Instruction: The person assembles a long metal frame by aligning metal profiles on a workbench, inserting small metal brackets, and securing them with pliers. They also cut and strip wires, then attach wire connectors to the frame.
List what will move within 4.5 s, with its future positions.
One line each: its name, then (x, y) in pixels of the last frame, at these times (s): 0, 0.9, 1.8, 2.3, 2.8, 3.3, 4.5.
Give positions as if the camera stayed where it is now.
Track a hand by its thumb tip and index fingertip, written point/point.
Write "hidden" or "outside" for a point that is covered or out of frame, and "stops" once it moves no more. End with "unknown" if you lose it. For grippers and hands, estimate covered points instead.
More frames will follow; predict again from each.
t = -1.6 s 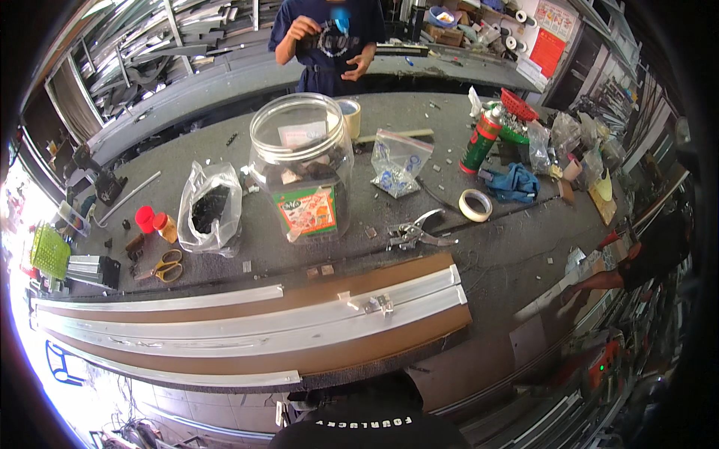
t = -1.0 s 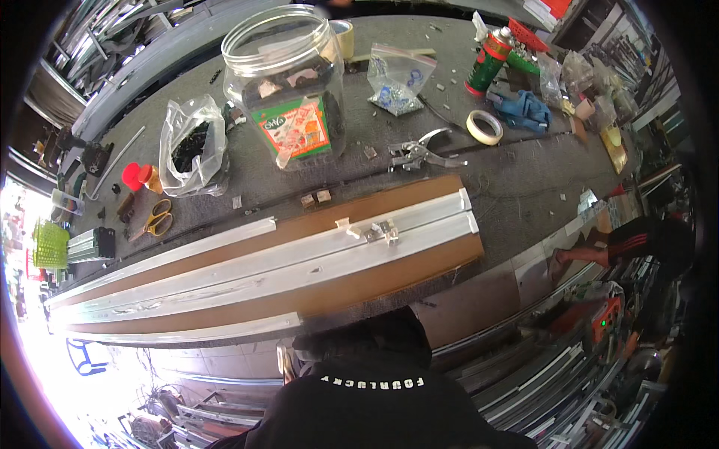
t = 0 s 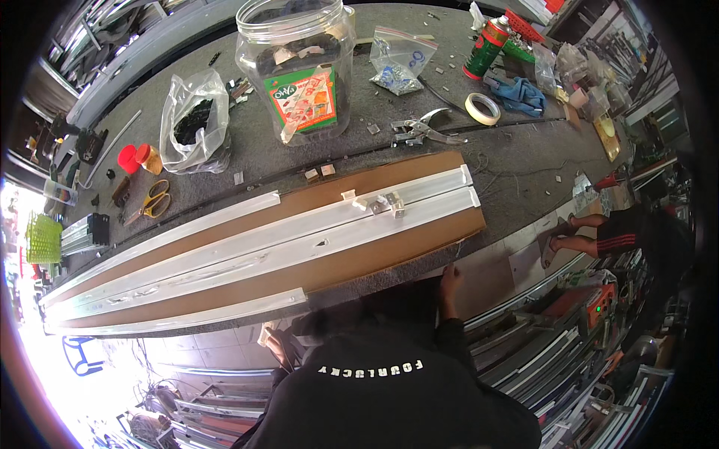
metal punch pliers: (420, 130) (420, 130) (411, 117) (388, 103) (392, 107) (396, 117) (419, 111)
left hand: (279, 328)/(286, 330) (166, 371)/(167, 363) (388, 169)/(382, 168) (392, 164)/(393, 159) (400, 164)/(395, 163) (398, 167)/(398, 161) (405, 162)/(401, 158)
right hand: (446, 264)/(442, 271) (454, 152)/(448, 105) (438, 107)/(425, 99) (389, 81)/(385, 80) (383, 63)/(375, 67) (393, 123)/(399, 118) (440, 66)/(407, 65)

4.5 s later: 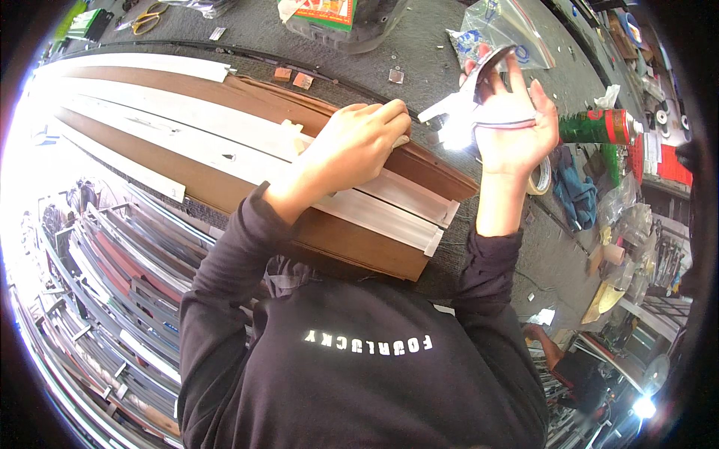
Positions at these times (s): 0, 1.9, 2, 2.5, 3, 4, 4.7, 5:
metal punch pliers: (466, 103) (449, 89) (449, 89) (442, 94) (452, 105) (468, 98) stops
left hand: (398, 140)/(398, 131) (409, 124)/(407, 119) (409, 124)/(406, 119) (406, 126)/(404, 121) (402, 124)/(401, 119) (404, 90)/(419, 68) (115, 269)/(133, 246) (102, 281)/(119, 252)
right hand: (539, 84)/(502, 48) (450, 42)/(451, 45) (451, 42)/(452, 46) (457, 42)/(451, 49) (475, 72)/(479, 38) (552, 199)/(549, 172) (295, 245)/(303, 240) (294, 236)/(304, 231)

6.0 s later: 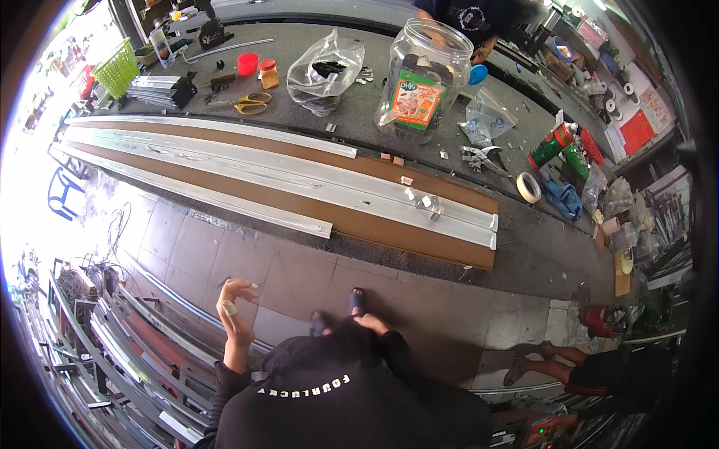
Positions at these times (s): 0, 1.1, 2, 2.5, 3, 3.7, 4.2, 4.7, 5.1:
left hand: (224, 303)/(246, 285) (195, 234)/(208, 212) (194, 134)/(212, 136) (215, 153)/(223, 150) (225, 152)/(229, 151) (210, 154)/(212, 141) (339, 262)/(359, 272) (420, 275)/(430, 290) (422, 272)/(428, 284)
right hand: (354, 318)/(362, 321) (373, 294)/(372, 300) (302, 262)/(301, 268) (303, 250)/(305, 257) (302, 242)/(305, 248) (312, 297)/(315, 302) (379, 325)/(376, 329) (453, 275)/(464, 271) (457, 272)/(463, 269)

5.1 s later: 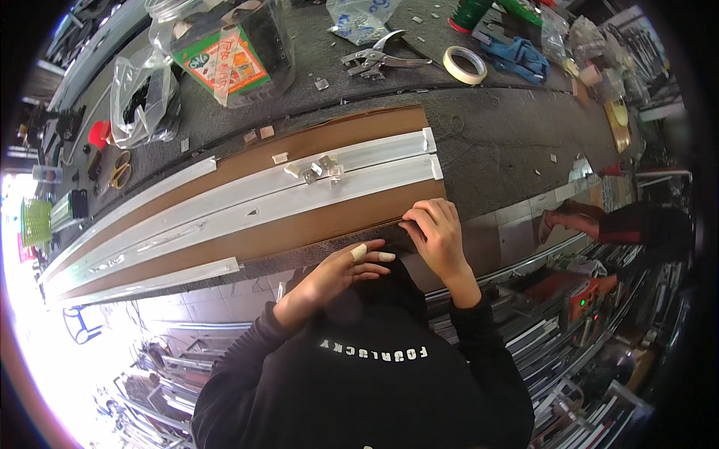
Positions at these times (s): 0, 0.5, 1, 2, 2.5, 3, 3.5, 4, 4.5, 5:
metal punch pliers: (375, 59) (375, 59) (375, 59) (381, 47) (439, 273) (413, 275) (411, 271) (409, 268) (406, 268) (422, 275)
left hand: (361, 245)/(380, 243) (354, 229)/(373, 232) (359, 231)/(362, 229) (360, 220)/(363, 224) (364, 227)/(368, 231) (369, 233)/(370, 234) (371, 233)/(369, 234) (372, 233)/(373, 240) (371, 235)/(372, 238) (366, 230)/(372, 239)
right hand: (404, 222)/(410, 219) (411, 228)/(415, 229) (410, 238)/(418, 236) (417, 52)/(408, 20) (440, 321)/(426, 291) (405, 305)/(399, 277) (404, 299)/(394, 273) (400, 292)/(394, 274) (396, 287)/(397, 274) (439, 311)/(422, 300)

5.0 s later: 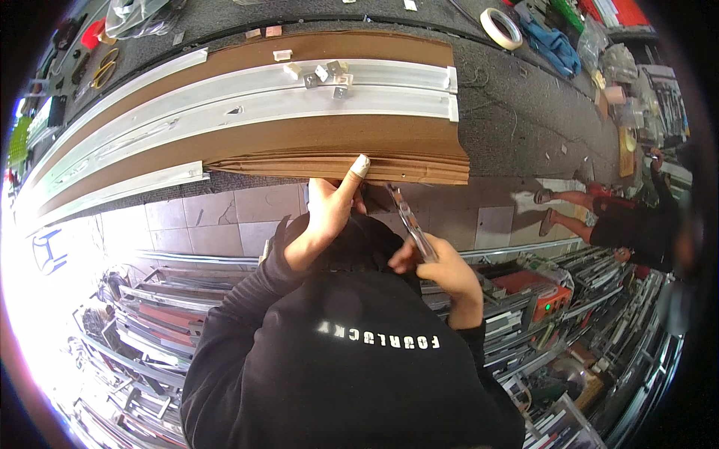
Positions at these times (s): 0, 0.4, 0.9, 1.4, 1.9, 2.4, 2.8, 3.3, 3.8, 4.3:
metal punch pliers: (411, 224) (471, 147) outside stops
thin gray cord: (479, 85) (479, 85) (479, 85) (486, 96) (501, 101) (494, 128) (489, 159) (454, 178) (429, 209) (408, 291)
left hand: (360, 158)/(363, 172) (319, 169)/(362, 206) (275, 207)/(333, 206) (417, 136)/(407, 116) (447, 95)/(439, 48) (454, 115)/(465, 100) (465, 148)/(465, 139) (422, 222)/(423, 217) (351, 235)/(362, 242) (393, 254)/(406, 255)
right hand: (421, 271)/(405, 253) (486, 197)/(474, 177) (439, 30)/(439, 26) (461, 86)/(460, 81) (477, 94)/(476, 91) (479, 121)/(478, 117) (489, 143)/(487, 141) (466, 191)/(464, 194) (435, 220)/(431, 218) (402, 277)/(400, 275)

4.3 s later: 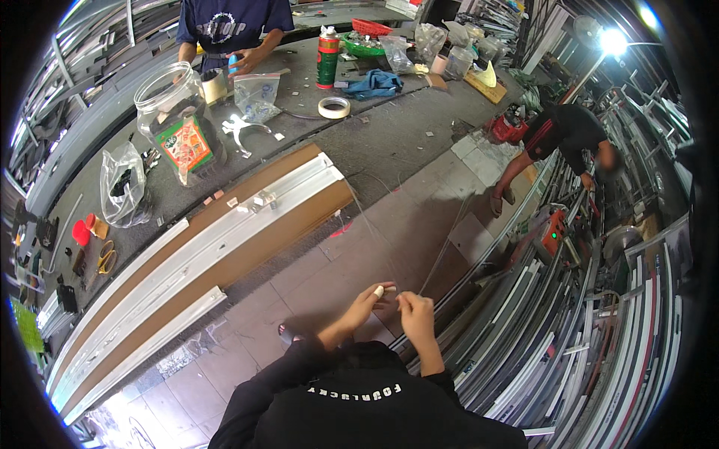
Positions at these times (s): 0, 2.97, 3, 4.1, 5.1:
thin gray cord: (398, 290) (256, 336) (256, 338) (407, 309) (414, 279)
left hand: (380, 288)/(392, 285) (191, 384)/(194, 397) (193, 386)/(195, 399) (202, 383)/(205, 394) (265, 357)/(262, 352)
right hand: (400, 298)/(398, 299) (343, 332)/(337, 327) (300, 341)/(300, 335) (452, 266)/(441, 266) (423, 284)/(416, 291)

